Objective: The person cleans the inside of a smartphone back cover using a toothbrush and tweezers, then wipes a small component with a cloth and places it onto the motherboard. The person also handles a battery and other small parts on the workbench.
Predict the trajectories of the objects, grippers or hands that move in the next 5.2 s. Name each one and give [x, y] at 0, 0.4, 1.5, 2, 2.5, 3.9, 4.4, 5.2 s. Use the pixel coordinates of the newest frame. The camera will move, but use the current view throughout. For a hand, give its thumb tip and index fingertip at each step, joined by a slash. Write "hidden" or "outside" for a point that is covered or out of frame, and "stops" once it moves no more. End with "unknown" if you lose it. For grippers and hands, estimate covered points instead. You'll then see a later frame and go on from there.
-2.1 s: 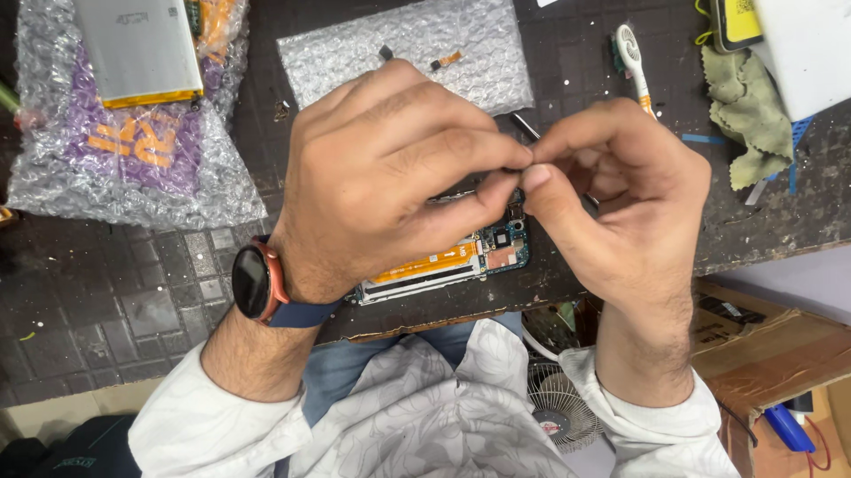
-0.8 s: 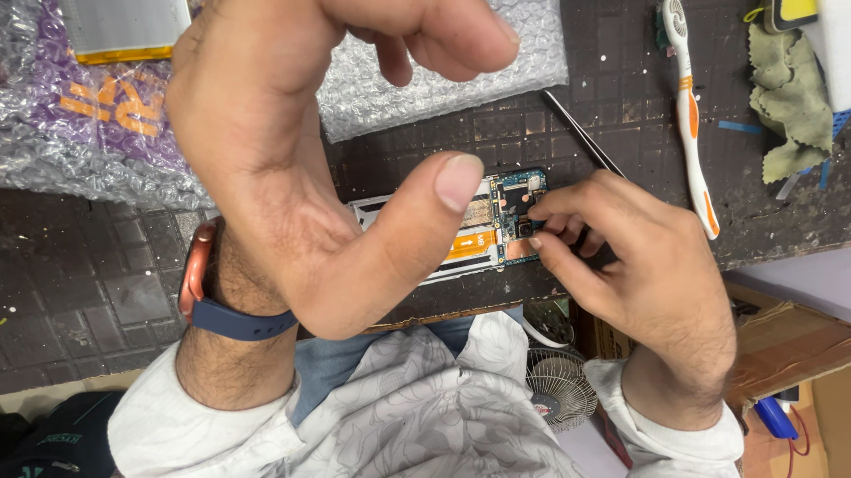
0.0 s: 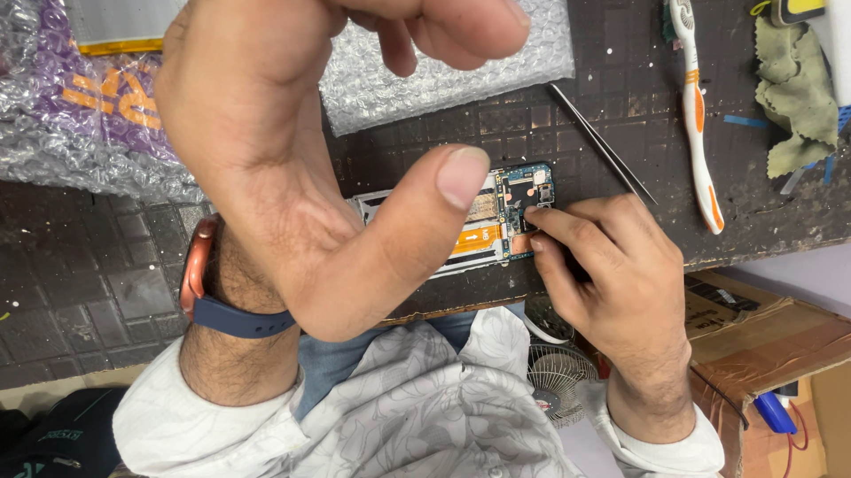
green cleaning cloth: [796, 96] [796, 96] [796, 96] [796, 96] [796, 96] hidden [563, 253] [617, 232]
left hand: [438, 148]/[420, 74] [422, 134]/[401, 64] [395, 115]/[367, 62] [378, 103]/[347, 54] [376, 85]/[352, 42] [406, 72]/[387, 52] [404, 75]/[389, 63] [396, 68]/[382, 66]
right hand: [535, 242]/[536, 213] [539, 225]/[536, 209] [547, 256]/[544, 214] [647, 245]/[681, 218] [849, 160]/outside [539, 236]/[549, 218] [546, 219]/[569, 215] [553, 225]/[549, 219]

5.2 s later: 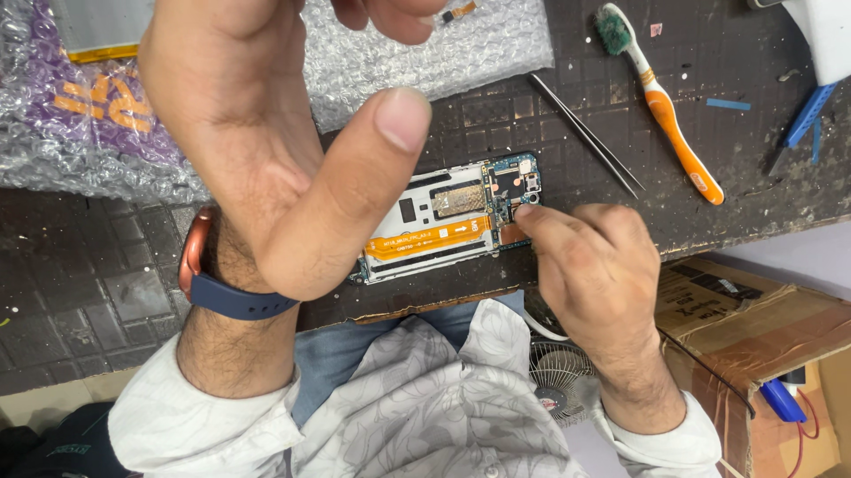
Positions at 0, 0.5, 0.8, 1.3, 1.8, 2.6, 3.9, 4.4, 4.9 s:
green cleaning cloth: [599, 224] [633, 208] [662, 154] [675, 101] [675, 100] [679, 106] [720, 115] stops
small black camera module: hidden [408, 20] [408, 20] [408, 20] [408, 20] [386, 15] hidden [609, 193] [645, 201]
white and orange toothbrush: [660, 105] [660, 105] [660, 105] [665, 25] [745, 72] stops
metal tweezers: [586, 134] [586, 134] [570, 144] [612, 45] [681, 73] stops
small bubble wrap sheet: [432, 53] [432, 53] [432, 53] [435, 37] [435, 33] [416, 42] [433, 46] stops
left hand: [370, 72]/[356, 70] [351, 33]/[337, 43] outside/[307, 2] [350, 21]/[348, 10] [420, 83]/[374, 3] [363, 48]/[371, 8] [535, 176]/[574, 166] [570, 237]/[602, 209] [598, 230]/[633, 167]
right hand: [539, 220]/[532, 213] [620, 185]/[643, 169] [646, 136]/[663, 119] [655, 96]/[671, 87] [662, 98]/[669, 87] [664, 105]/[668, 101] [625, 218]/[625, 180] [599, 203]/[608, 190] [637, 211]/[660, 202]

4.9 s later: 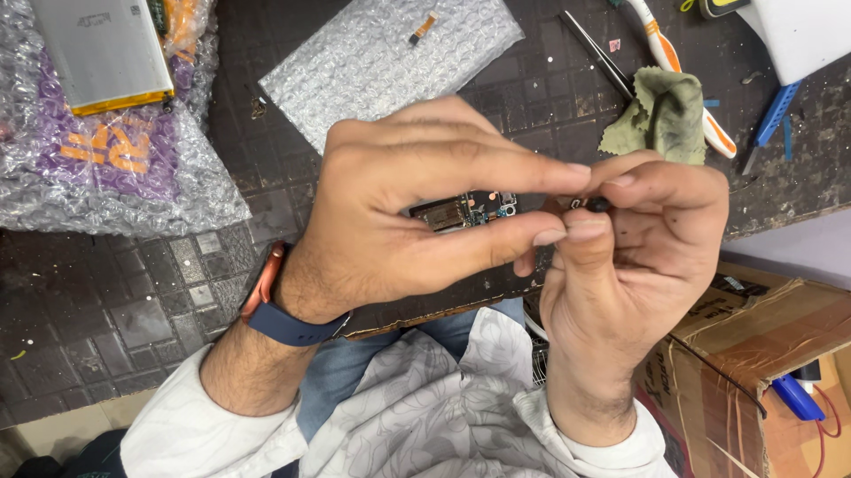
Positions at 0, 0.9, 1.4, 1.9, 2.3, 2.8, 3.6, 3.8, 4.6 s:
green cleaning cloth: [661, 117] [671, 111] [563, 194] [577, 210] [639, 199] [598, 233] [636, 231] [678, 218] [569, 249]
small black camera module: [593, 204] [547, 172] [559, 185] [573, 200] [586, 213] [583, 218] [573, 207] [583, 206] hidden
left hand: [553, 234]/[572, 174] [532, 179]/[529, 167] [537, 195]/[538, 181] [545, 210]/[555, 194] [554, 215]/[564, 209] [553, 219]/[567, 214] [550, 218]/[542, 207] [554, 216]/[542, 206] [561, 215]/[569, 197]
right hand: [590, 214]/[617, 204] [683, 147]/[695, 137] [580, 200]/[596, 182] [583, 211]/[598, 193] [673, 194]/[639, 194] [605, 218]/[608, 206] [686, 225]/[641, 229] [654, 194]/[696, 199] [596, 203]/[611, 204]

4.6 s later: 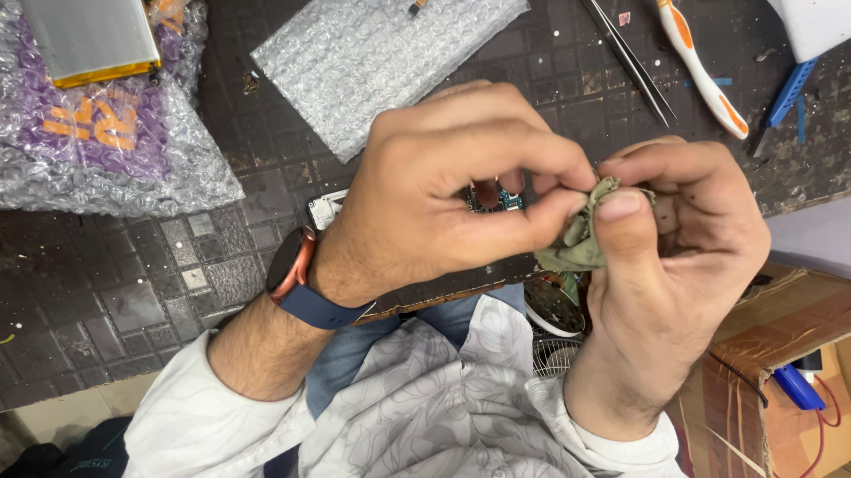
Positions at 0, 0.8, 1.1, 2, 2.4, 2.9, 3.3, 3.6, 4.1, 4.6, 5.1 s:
green cleaning cloth: [580, 234] [598, 248] [605, 229] [600, 263] [600, 239] [608, 247] [614, 237] [635, 211] [595, 235] [598, 231] [603, 225]
small black camera module: hidden hidden [608, 237] [618, 222] [616, 207] [616, 217] [615, 213] [622, 184] hidden hidden hidden
left hand: [572, 197]/[582, 178] [579, 228]/[587, 212] [571, 241]/[576, 222] [588, 237]/[594, 213] [579, 212]/[585, 205] [584, 220]/[589, 214] [581, 215]/[582, 208] [583, 205]/[581, 188] [592, 214]/[591, 199] stops
right hand: [610, 185]/[624, 186] [653, 208]/[615, 216] [667, 197]/[623, 202] [658, 212]/[631, 218] [652, 209]/[632, 201] [659, 214]/[626, 218] [643, 224]/[650, 209] [621, 199]/[655, 166] [634, 192]/[612, 195] [638, 194]/[616, 189] [659, 196]/[615, 195]

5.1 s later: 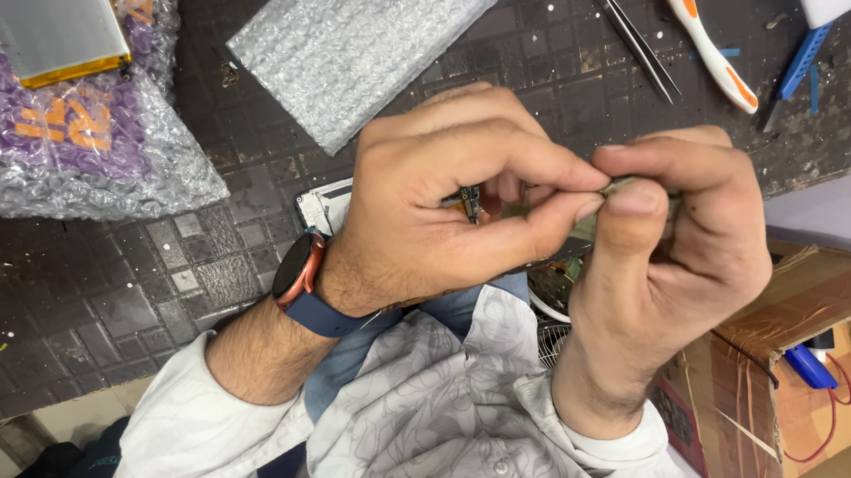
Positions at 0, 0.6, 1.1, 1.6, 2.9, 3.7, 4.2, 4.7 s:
green cleaning cloth: [598, 210] [641, 207] [614, 210] [605, 227] [580, 247] [616, 222] [606, 234] [650, 76]
small black camera module: hidden [619, 201] [593, 168] [618, 185] [611, 193] [609, 196] [609, 180] [608, 163]
left hand: [584, 199]/[585, 176] [580, 224]/[574, 204] [550, 191]/[541, 189] [577, 222]/[568, 199] [572, 211]/[555, 214] [576, 213]/[565, 204] [579, 215]/[579, 212] [563, 180]/[562, 180]
right hand: [657, 176]/[611, 177] [702, 165]/[657, 160] [673, 176]/[656, 166] [627, 192]/[623, 173] [622, 188]/[627, 187] [621, 193]/[641, 180] [589, 210]/[618, 196] [701, 163]/[775, 126]

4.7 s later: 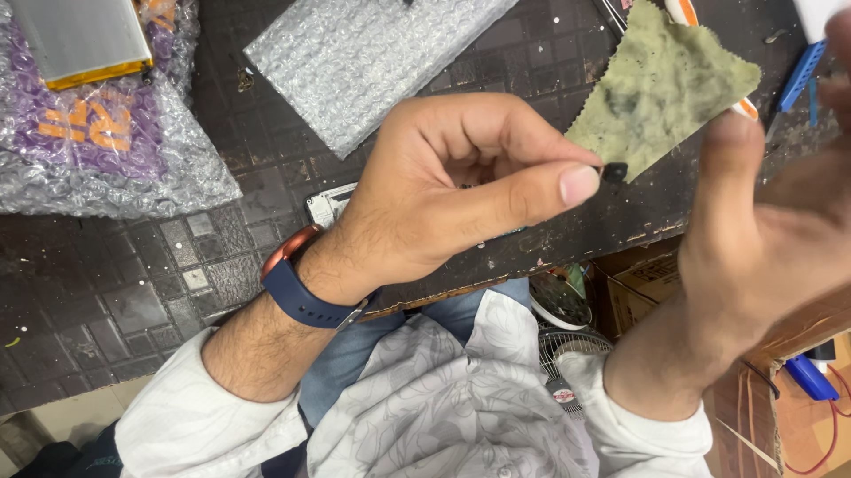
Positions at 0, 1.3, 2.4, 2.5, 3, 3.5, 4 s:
small black camera module: [613, 173] [611, 192] [522, 188] [530, 194] [519, 194] stops
left hand: [569, 188]/[568, 188] [516, 107]/[547, 101] [508, 115]/[534, 86] [505, 116]/[531, 86] [508, 120]/[530, 91] stops
right hand: [703, 174]/[774, 140] [619, 184]/[649, 203] [524, 186]/[539, 178] [547, 187]/[545, 181] [524, 208]/[528, 180] [520, 206]/[530, 184] [535, 224]/[535, 202]

